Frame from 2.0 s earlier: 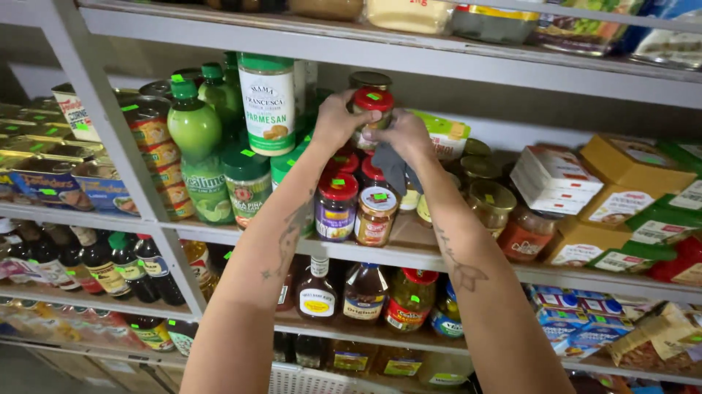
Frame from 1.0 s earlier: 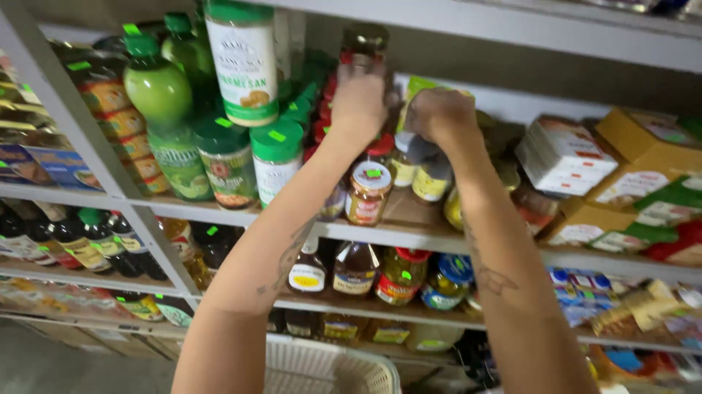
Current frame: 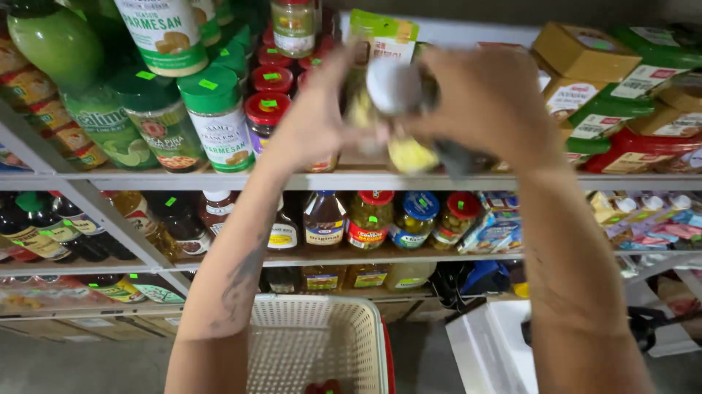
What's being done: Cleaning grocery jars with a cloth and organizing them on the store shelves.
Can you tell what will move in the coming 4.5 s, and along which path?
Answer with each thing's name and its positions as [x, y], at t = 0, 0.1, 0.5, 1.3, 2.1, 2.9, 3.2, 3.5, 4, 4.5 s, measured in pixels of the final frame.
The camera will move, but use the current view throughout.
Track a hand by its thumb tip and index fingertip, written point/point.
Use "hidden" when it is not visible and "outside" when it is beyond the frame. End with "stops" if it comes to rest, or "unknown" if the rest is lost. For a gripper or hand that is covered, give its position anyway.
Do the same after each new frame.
gray cloth: [458, 156] [486, 225] [474, 274] [559, 302] [505, 309] [532, 354] [545, 363] [551, 290] [563, 317] [539, 336]
white-lidded jar with yellow label: [371, 104] [393, 181] [419, 276] [458, 315] [430, 303] [484, 284] [496, 272] [480, 287] [473, 288] [475, 280]
white-lidded jar with yellow label and green sticker: [404, 118] [422, 196] [442, 256] [486, 310] [457, 295] [516, 303] [499, 304] [465, 318] [457, 321] [462, 308]
left hand: [388, 140]/[367, 53] [403, 227]/[409, 156] [433, 302]/[418, 261] [490, 316]/[455, 293] [453, 308]/[430, 286] [514, 306]/[475, 276] [531, 323]/[493, 277] [445, 305]/[473, 294] [439, 303]/[470, 293] [447, 301]/[465, 282]
right hand: [394, 134]/[426, 73] [427, 202]/[422, 139] [468, 265]/[459, 255] [533, 288]/[532, 262] [480, 320]/[489, 288] [534, 323]/[534, 301] [524, 361]/[547, 319] [544, 287]/[531, 259] [544, 335]/[539, 319] [532, 342]/[539, 307]

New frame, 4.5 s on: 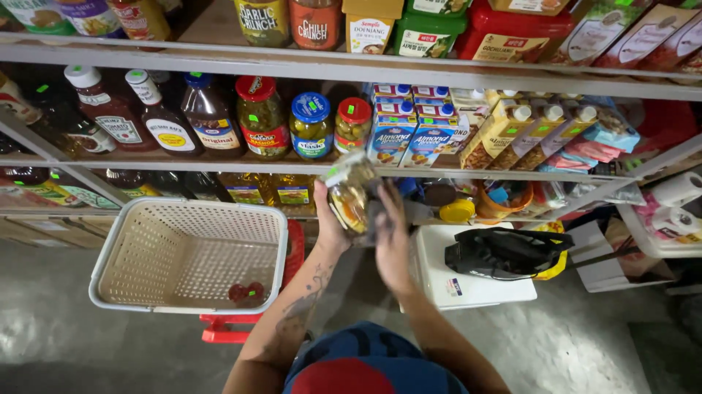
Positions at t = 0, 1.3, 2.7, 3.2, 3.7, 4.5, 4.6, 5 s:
gray cloth: [382, 208] [351, 195] [266, 77] [284, 48] [286, 47] [292, 49] [292, 49] [285, 47]
white-lidded jar with yellow label: [364, 175] [306, 169] outside outside [205, 1] outside outside outside
white-lidded jar with yellow label and green sticker: [348, 201] [342, 162] [279, 19] [277, 4] [265, 11] [259, 2] [260, 0] outside
left hand: [310, 180]/[349, 174] [286, 172]/[307, 163] [202, 43]/outside [212, 19]/outside [222, 24]/outside [236, 56]/[215, 17] [235, 53]/[214, 14] [236, 42]/[220, 5]
right hand: [374, 214]/[386, 181] [293, 216]/[290, 184] [250, 46]/outside [269, 39]/outside [261, 40]/outside [256, 36]/outside [256, 34]/outside [250, 32]/outside

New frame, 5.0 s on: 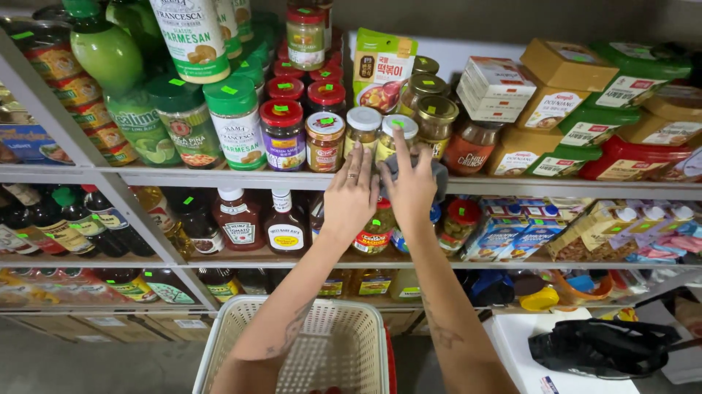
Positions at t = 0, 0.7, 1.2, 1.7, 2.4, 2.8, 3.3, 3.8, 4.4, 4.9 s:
gray cloth: [417, 175] [418, 179] [422, 182] [427, 186] [423, 173] [420, 172] [420, 172] [420, 171] [436, 177] [439, 178]
white-lidded jar with yellow label and green sticker: [395, 137] [388, 139] [389, 134] [384, 134] [395, 126] [389, 121] [397, 120] [387, 126] stops
left hand: [375, 173]/[368, 147] [374, 171]/[364, 142] [372, 171]/[369, 144] [365, 169]/[366, 140] [356, 105]/[348, 103] [348, 110]/[339, 117] [342, 111]/[342, 111] [371, 127]/[355, 90] [403, 161]/[388, 132] [402, 160]/[385, 133]
right hand: [381, 162]/[399, 130] [385, 166]/[401, 144] [387, 162]/[402, 141] [385, 169]/[390, 122] [366, 149]/[372, 112] [366, 145]/[375, 109] [371, 143]/[380, 110] [365, 144]/[377, 107] [388, 140]/[406, 99] [398, 140]/[407, 105]

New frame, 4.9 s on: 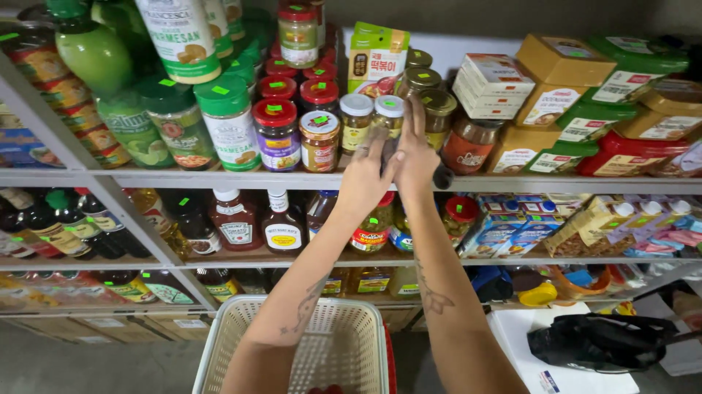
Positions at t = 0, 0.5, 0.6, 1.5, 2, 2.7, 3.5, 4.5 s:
gray cloth: [439, 175] [440, 175] [441, 173] [400, 164] [324, 383] [309, 390] [341, 286] [395, 252]
glass jar with dark red lid: hidden [312, 391] [312, 391] [312, 391] hidden hidden [288, 331] [357, 287]
glass jar with dark red lid and green sticker: hidden [329, 389] [329, 389] [329, 389] hidden hidden [317, 336] [380, 278]
left hand: [401, 156]/[384, 128] [380, 160]/[362, 129] [381, 158]/[361, 128] [395, 196]/[380, 160] [310, 377]/[314, 365] [286, 369]/[288, 368] [310, 341]/[304, 310] [345, 262]/[345, 254]
right hand: [397, 135]/[407, 100] [392, 137]/[405, 96] [391, 137]/[405, 97] [410, 152]/[416, 135] [315, 372]/[317, 356] [317, 389]/[311, 374] [331, 281]/[350, 267] [386, 240]/[384, 239]

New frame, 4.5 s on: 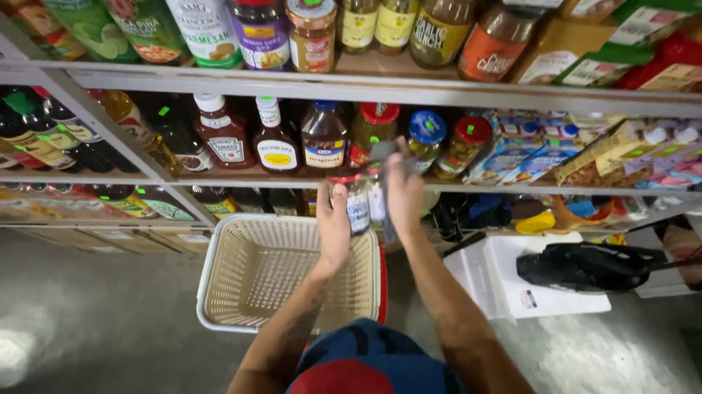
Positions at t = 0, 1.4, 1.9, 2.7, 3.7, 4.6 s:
gray cloth: [393, 175] [361, 192] [333, 184] [345, 177] [438, 71] [418, 62]
glass jar with dark red lid: [353, 205] [314, 187] [330, 221] [329, 204] [374, 13] [355, 27]
glass jar with dark red lid and green sticker: [376, 197] [334, 171] [337, 189] [342, 216] [430, 36] [393, 31]
left hand: [342, 183]/[342, 177] [276, 167]/[319, 152] [315, 195]/[324, 186] [366, 227]/[333, 161] [385, 56]/outside [354, 57]/outside
right hand: [384, 162]/[382, 163] [340, 209]/[351, 181] [337, 189]/[331, 162] [342, 180]/[334, 156] [397, 74]/outside [394, 55]/outside

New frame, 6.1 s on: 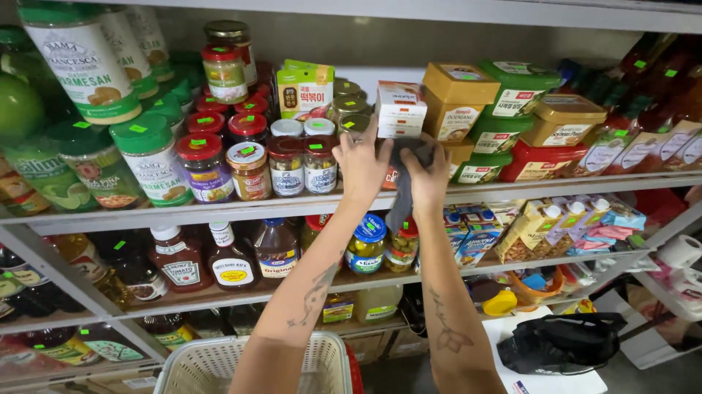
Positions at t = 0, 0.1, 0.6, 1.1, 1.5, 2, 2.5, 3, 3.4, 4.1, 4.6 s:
gray cloth: [406, 175] [407, 176] [401, 188] [362, 307] [272, 294] [280, 303] [318, 311] [317, 269] [317, 332] [336, 173] [273, 143]
stack of small white and orange boxes: [399, 112] [399, 112] [392, 117] [324, 260] [275, 307] [273, 296] [286, 299] [291, 291] [286, 288] [293, 118] [228, 88]
left hand: [394, 142]/[376, 115] [394, 143]/[372, 113] [388, 109]/[373, 110] [330, 272]/[306, 248] [296, 324]/[279, 295] [283, 315]/[258, 284] [290, 301]/[283, 291] [283, 298]/[291, 291] [298, 303]/[264, 269] [292, 145]/[260, 91] [222, 90]/[204, 76]
right hand: [399, 154]/[418, 138] [399, 154]/[415, 141] [417, 136]/[416, 127] [338, 287]/[349, 264] [269, 295]/[263, 274] [271, 308]/[272, 277] [313, 268]/[312, 271] [306, 258]/[313, 240] [296, 310]/[310, 269] [293, 153]/[309, 110] [233, 94]/[254, 100]

